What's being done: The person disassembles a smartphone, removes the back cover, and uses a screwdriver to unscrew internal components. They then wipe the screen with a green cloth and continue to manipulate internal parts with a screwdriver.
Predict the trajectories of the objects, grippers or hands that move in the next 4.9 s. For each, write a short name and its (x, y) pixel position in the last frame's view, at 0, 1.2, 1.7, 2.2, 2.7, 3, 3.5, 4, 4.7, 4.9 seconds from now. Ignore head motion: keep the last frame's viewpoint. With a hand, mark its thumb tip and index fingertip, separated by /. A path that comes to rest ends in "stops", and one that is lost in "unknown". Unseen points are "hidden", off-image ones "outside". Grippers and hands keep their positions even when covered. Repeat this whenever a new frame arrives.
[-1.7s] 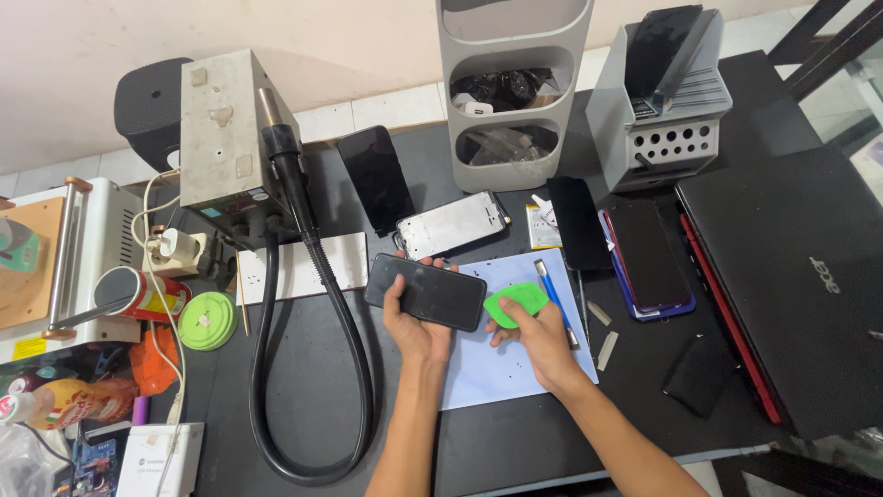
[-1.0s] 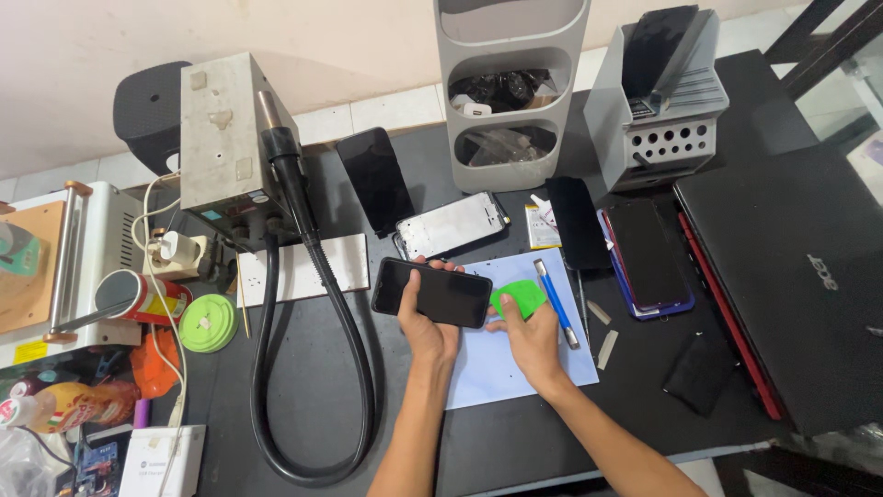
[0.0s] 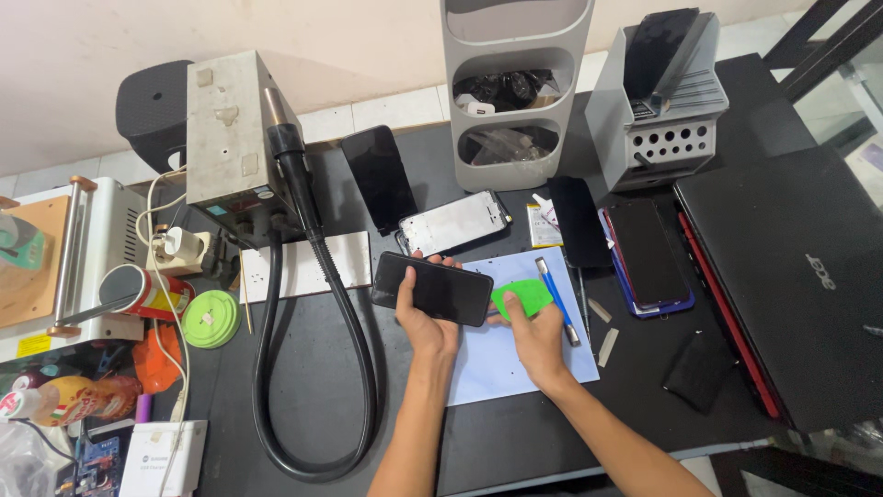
black smartphone: (433, 290) (435, 289) (448, 289) (452, 291) (461, 293) (472, 300) (482, 302) (483, 303) (452, 301) (456, 299)
green plastic pry pick: (521, 298) (521, 289) (513, 289) (511, 295) (514, 292) (517, 279) (525, 279) (532, 296) (559, 286) (562, 282)
left hand: (409, 272)/(421, 255) (424, 266)/(437, 253) (443, 265)/(453, 253) (455, 269)/(401, 247) (466, 266)/(416, 243) (483, 274)/(437, 246) (492, 278)/(448, 245) (494, 280)/(445, 249) (440, 272)/(428, 250) (446, 272)/(422, 247)
right hand: (507, 293)/(497, 297) (507, 292)/(501, 296) (499, 292)/(502, 291) (500, 299)/(503, 294) (501, 296)/(505, 292) (503, 283)/(507, 275) (516, 280)/(516, 273) (523, 295)/(524, 292) (547, 277)/(552, 268) (514, 307)/(512, 295)

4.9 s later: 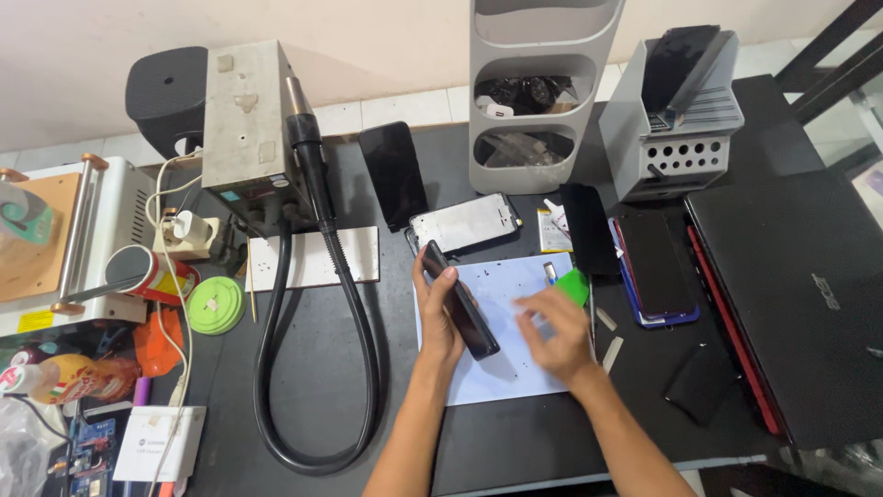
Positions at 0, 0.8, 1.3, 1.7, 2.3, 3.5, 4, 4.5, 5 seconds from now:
black smartphone: (459, 300) (468, 275) (470, 277) (468, 276) (507, 289) (511, 298) (508, 301) (460, 282) (456, 282)
black phone back cover: hidden hidden hidden hidden hidden hidden hidden (480, 279) (512, 257)
left hand: (451, 273)/(428, 246) (474, 293)/(447, 237) (474, 291)/(465, 242) (481, 304)/(440, 229) (505, 337)/(487, 248) (504, 348)/(498, 261) (495, 353)/(494, 267) (463, 297)/(463, 247) (443, 284)/(469, 246)
right hand: (517, 311)/(516, 299) (498, 323)/(493, 293) (495, 323)/(497, 294) (517, 311)/(512, 286) (535, 296)/(538, 261) (553, 284)/(551, 287) (551, 287)/(540, 274) (479, 347)/(488, 285) (525, 291)/(530, 267)

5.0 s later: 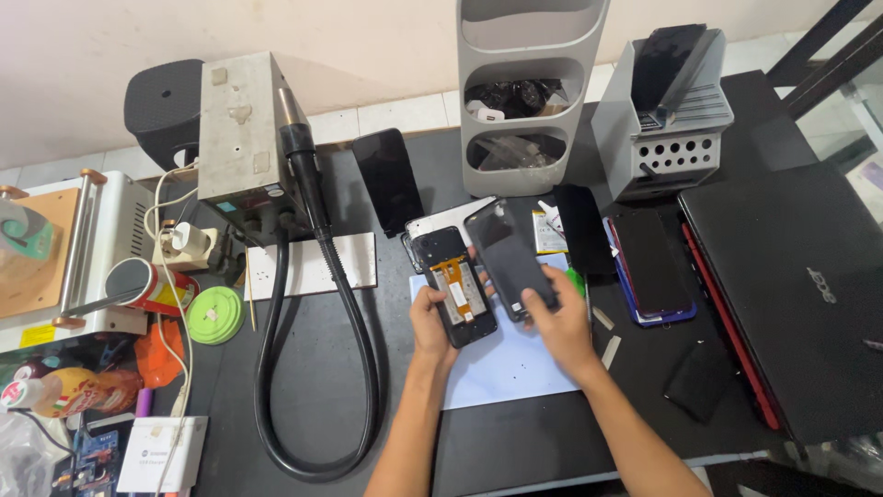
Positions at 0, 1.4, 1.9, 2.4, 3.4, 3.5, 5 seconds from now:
black smartphone: (454, 286) (433, 283) (461, 295) (470, 290) (483, 339) (484, 338) (506, 324)
black phone back cover: (509, 260) (459, 224) stops
left hand: (441, 288)/(467, 249) (417, 280)/(453, 249) (417, 260)/(477, 255) (430, 271)/(452, 250) (467, 374)/(440, 315) (467, 372)/(441, 315) (485, 357)/(458, 303)
right hand: (524, 292)/(528, 268) (487, 208)/(501, 183) (515, 264)/(504, 265) (477, 346)/(502, 278) (517, 364)/(507, 328) (538, 340)/(535, 324) (554, 322)/(564, 288)

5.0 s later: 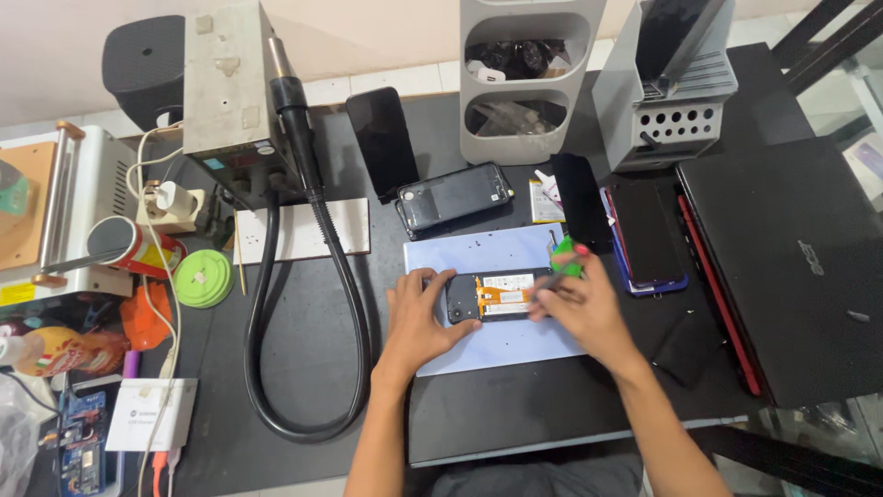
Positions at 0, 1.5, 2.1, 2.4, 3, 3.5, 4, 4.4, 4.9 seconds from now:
red-capped precision screwdriver: (557, 272) (474, 280) (483, 275) stops
left hand: (476, 328)/(451, 273) (478, 331)/(452, 276) (479, 332)/(453, 275) (480, 333)/(455, 276) (479, 333)/(471, 291) (480, 328)/(471, 291) (475, 320)/(469, 293) (469, 305)/(469, 293) (471, 305)/(472, 293)
right hand: (546, 295)/(557, 260) (472, 296)/(468, 258) (478, 299)/(483, 253) (482, 297)/(496, 249) (478, 301)/(499, 257) (482, 299)/(496, 255) (483, 298)/(497, 249) stops

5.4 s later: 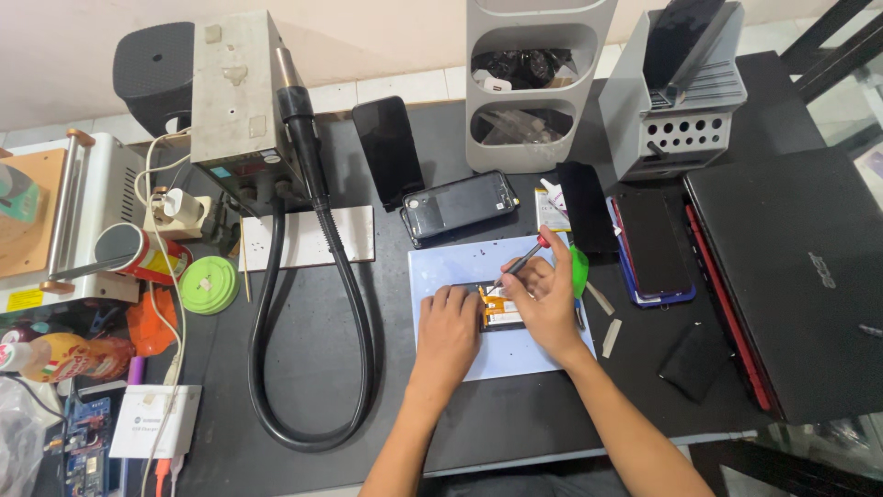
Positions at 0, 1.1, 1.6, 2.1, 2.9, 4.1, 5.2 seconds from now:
red-capped precision screwdriver: (520, 262) (517, 261) (518, 262) (521, 259) (521, 255) (474, 265) (479, 268)
left hand: (477, 311)/(475, 301) (442, 269)/(433, 272) (426, 261)/(423, 259) (458, 257)/(457, 251) (479, 244)/(482, 240) (466, 296)/(464, 278) (468, 298)/(456, 286)
right hand: (505, 281)/(541, 229) (501, 278)/(537, 227) (503, 278)/(539, 228) (503, 276)/(539, 225) (501, 273)/(539, 222) (472, 278)/(469, 233) (472, 285)/(472, 240)

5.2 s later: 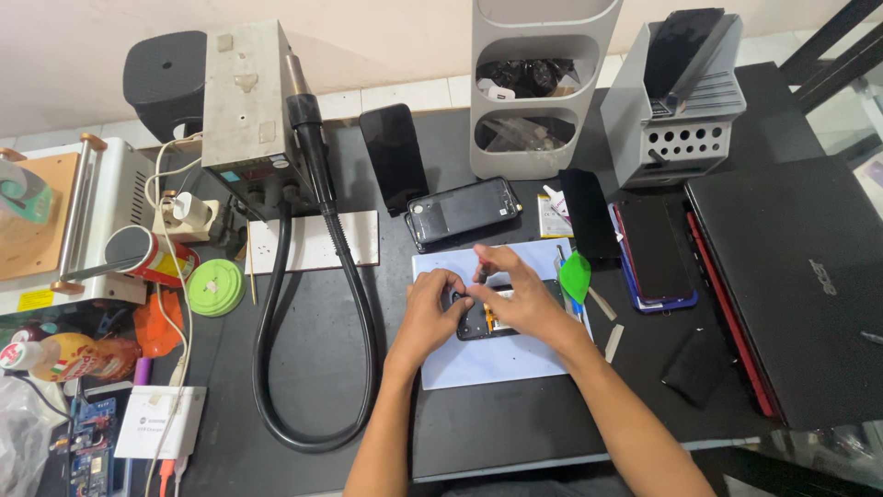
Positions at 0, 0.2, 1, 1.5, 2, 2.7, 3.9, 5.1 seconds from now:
red-capped precision screwdriver: (481, 273) (486, 272) (484, 274) (486, 272) (484, 273) (481, 274) (498, 258) (465, 282)
left hand: (471, 303)/(459, 291) (470, 305)/(458, 293) (468, 304)/(463, 296) (468, 300)/(470, 291) (470, 300)/(474, 292) (477, 299)/(475, 289) (434, 271)/(433, 267) (468, 316)/(452, 294)
right hand: (475, 290)/(475, 245) (480, 283)/(489, 238) (474, 287)/(485, 243) (479, 287)/(487, 240) (480, 289)/(485, 242) (477, 291)/(481, 249) (486, 275)/(517, 222) (455, 297)/(463, 259)

